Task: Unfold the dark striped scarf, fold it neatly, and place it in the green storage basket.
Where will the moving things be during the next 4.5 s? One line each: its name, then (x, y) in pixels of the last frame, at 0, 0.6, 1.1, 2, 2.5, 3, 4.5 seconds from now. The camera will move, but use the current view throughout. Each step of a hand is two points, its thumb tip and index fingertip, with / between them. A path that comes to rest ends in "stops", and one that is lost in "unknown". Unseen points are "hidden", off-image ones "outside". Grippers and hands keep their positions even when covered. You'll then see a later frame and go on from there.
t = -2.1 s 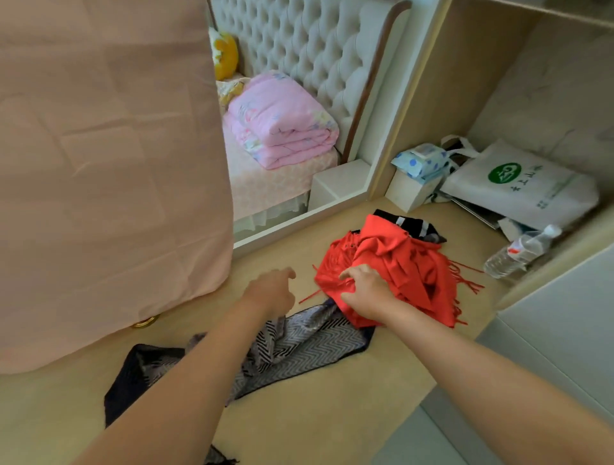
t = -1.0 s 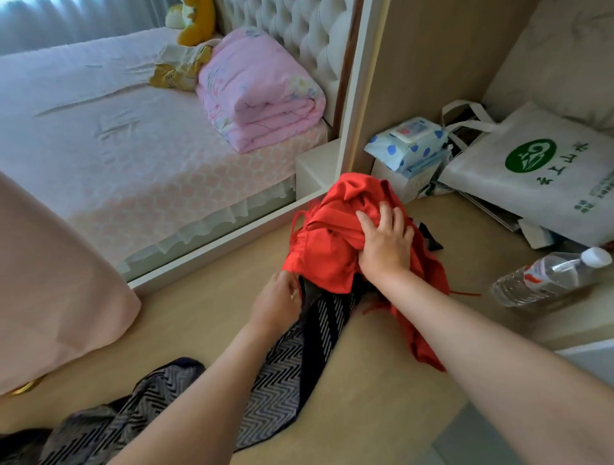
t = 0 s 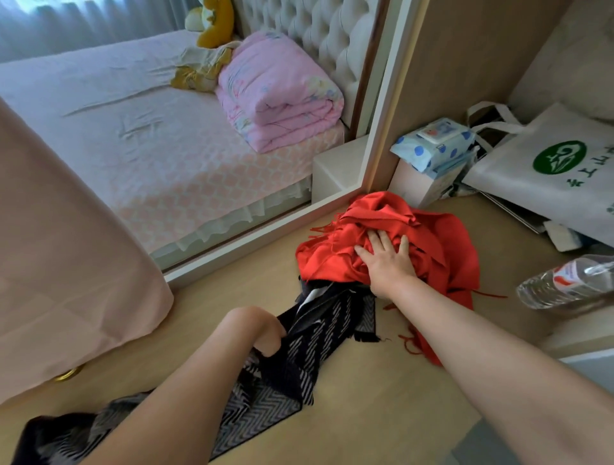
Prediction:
navy and gray striped scarf: (251, 398) (259, 381) (259, 381) (259, 381) (259, 381) (259, 381) (189, 434)
red fringed scarf: (391, 249) (398, 252) (399, 252) (438, 256) stops
black and gray plaid scarf: (315, 292) (327, 279) (287, 291) (304, 286) (335, 265) (347, 240) (367, 228)
left hand: (264, 350)/(272, 347) (300, 284)/(301, 279) (260, 264)/(272, 264) (274, 243)/(289, 239) (350, 277)/(331, 231) (350, 255)/(339, 240) (146, 449)/(169, 429)
right hand: (374, 277)/(356, 240) (371, 256)/(362, 255) (312, 292)/(300, 263) (372, 258)/(351, 234) (362, 300)/(360, 248) (403, 247)/(388, 213) (227, 446)/(217, 418)

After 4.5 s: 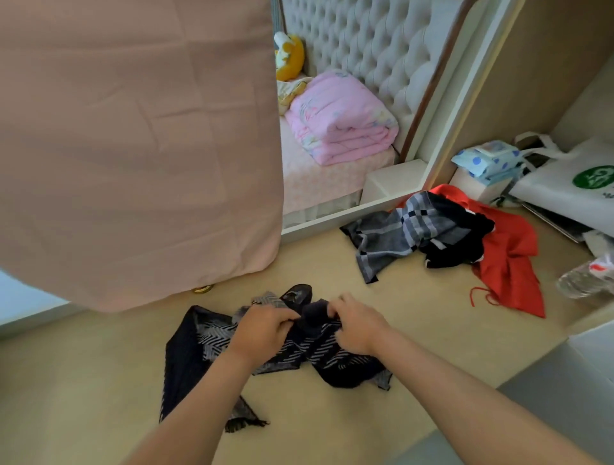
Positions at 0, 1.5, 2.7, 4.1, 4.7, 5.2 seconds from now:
navy and gray striped scarf: (288, 345) (263, 331) (225, 352) (211, 374) (212, 377) (227, 362)
left hand: (290, 318)/(302, 312) (111, 396)/(127, 388) (93, 462)/(108, 460) (147, 409)/(128, 361) (200, 355)/(208, 331) (296, 357)/(273, 310)
right hand: (338, 331)/(328, 316) (257, 347)/(256, 348) (173, 393)/(188, 405) (213, 352)/(218, 331) (273, 329)/(274, 312) (383, 304)/(372, 290)

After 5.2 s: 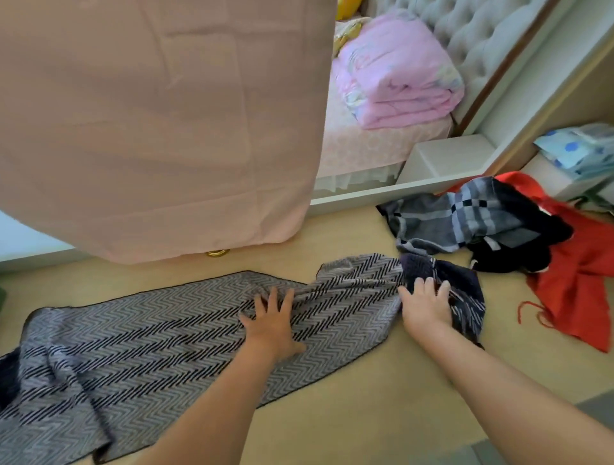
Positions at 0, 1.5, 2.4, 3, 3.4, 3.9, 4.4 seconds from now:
navy and gray striped scarf: (235, 336) (264, 324) (269, 330) (177, 360) (160, 366) (175, 372) (303, 328)
left hand: (309, 345)/(291, 289) (337, 327)/(317, 284) (182, 347)/(177, 325) outside outside (24, 395)/(18, 400) (152, 350)/(162, 344)
right hand: (416, 304)/(405, 285) (357, 308)/(361, 274) (218, 343)/(222, 321) (38, 432)/(44, 395) outside/(5, 450) (13, 388)/(22, 384) (273, 301)/(263, 299)

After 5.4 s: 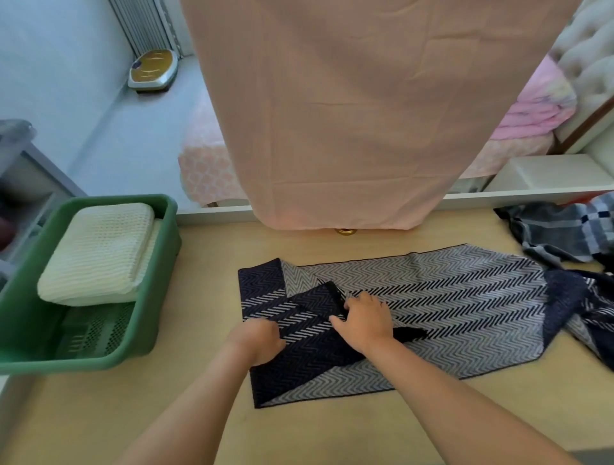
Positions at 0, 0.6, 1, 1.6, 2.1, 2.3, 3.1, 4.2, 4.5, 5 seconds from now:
navy and gray striped scarf: (413, 316) (409, 315) (429, 318) (429, 315) (444, 315) (444, 319) (446, 328) (441, 306) (443, 310) (449, 315)
left hand: (285, 336)/(275, 341) (316, 284)/(325, 256) (319, 259)/(324, 249) (329, 309)/(324, 290) (337, 402)/(324, 367) (320, 398)/(322, 372) (309, 390)/(308, 392) (350, 291)/(333, 267) (345, 292)/(324, 267) (361, 346)/(345, 326)
right hand: (331, 313)/(346, 305) (355, 298)/(353, 296) (433, 273)/(425, 261) (413, 310)/(414, 298) (421, 351)/(419, 348) (429, 322)/(427, 331) (453, 363)/(448, 361) (430, 251)/(436, 246) (433, 262)/(446, 245) (460, 310)/(465, 288)

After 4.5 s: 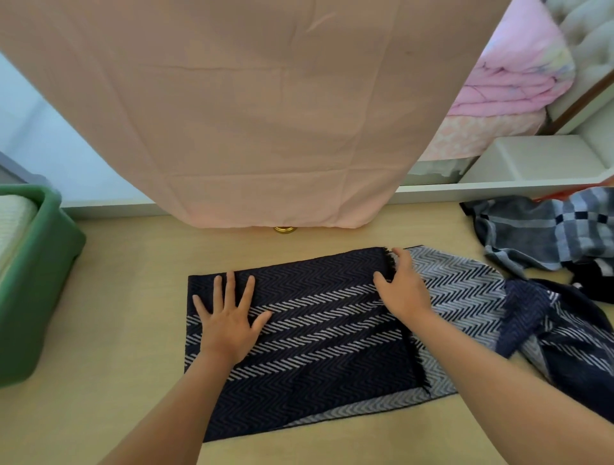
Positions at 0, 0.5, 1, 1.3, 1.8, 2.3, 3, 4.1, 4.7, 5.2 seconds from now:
navy and gray striped scarf: (379, 331) (383, 340) (378, 348) (353, 350) (314, 360) (308, 348) (269, 359) (334, 335) (384, 330) (362, 332)
left hand: (267, 308)/(248, 275) (275, 375)/(266, 346) (266, 413)/(260, 360) (218, 408)/(205, 357) (224, 340)/(218, 306) (241, 305)/(228, 276) (181, 337)/(171, 299) (475, 312)/(459, 289) (502, 266)/(512, 265) (507, 373)/(505, 362)
right hand: (376, 271)/(394, 249) (397, 333)/(406, 307) (388, 363)/(387, 330) (322, 379)/(324, 339) (316, 307)/(322, 291) (320, 260)/(324, 265) (249, 330)/(257, 293) (518, 336)/(532, 292) (571, 255)/(569, 251) (595, 354)/(550, 342)

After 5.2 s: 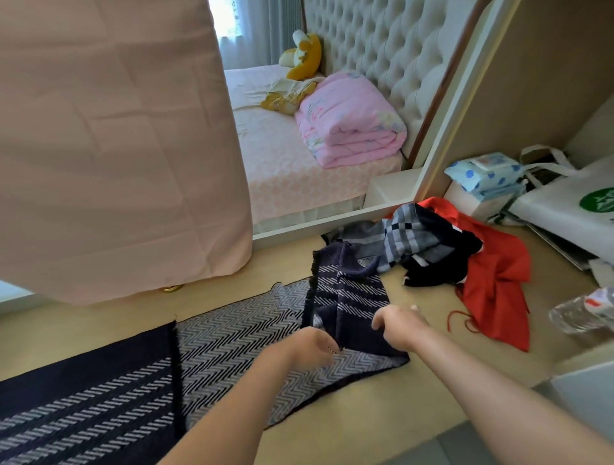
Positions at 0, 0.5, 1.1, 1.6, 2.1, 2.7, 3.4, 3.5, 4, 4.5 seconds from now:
navy and gray striped scarf: (230, 360) (234, 364) (238, 355) (224, 381) (221, 369) stops
left hand: (333, 358)/(337, 350) (314, 330)/(312, 306) (311, 280)/(316, 280) (241, 337)/(248, 345) (262, 312)/(270, 302) (280, 301)/(270, 288) (246, 309)/(235, 298) (246, 312)/(234, 300) (230, 306)/(233, 298) (220, 294)/(217, 301)
right hand: (395, 325)/(372, 326) (353, 332)/(346, 313) (330, 327)/(342, 283) (335, 329)/(324, 324) (334, 308)/(328, 305) (339, 296)/(338, 276) (329, 305)/(321, 280) (326, 305)/(321, 282) (336, 274)/(334, 265) (332, 272)/(331, 262)

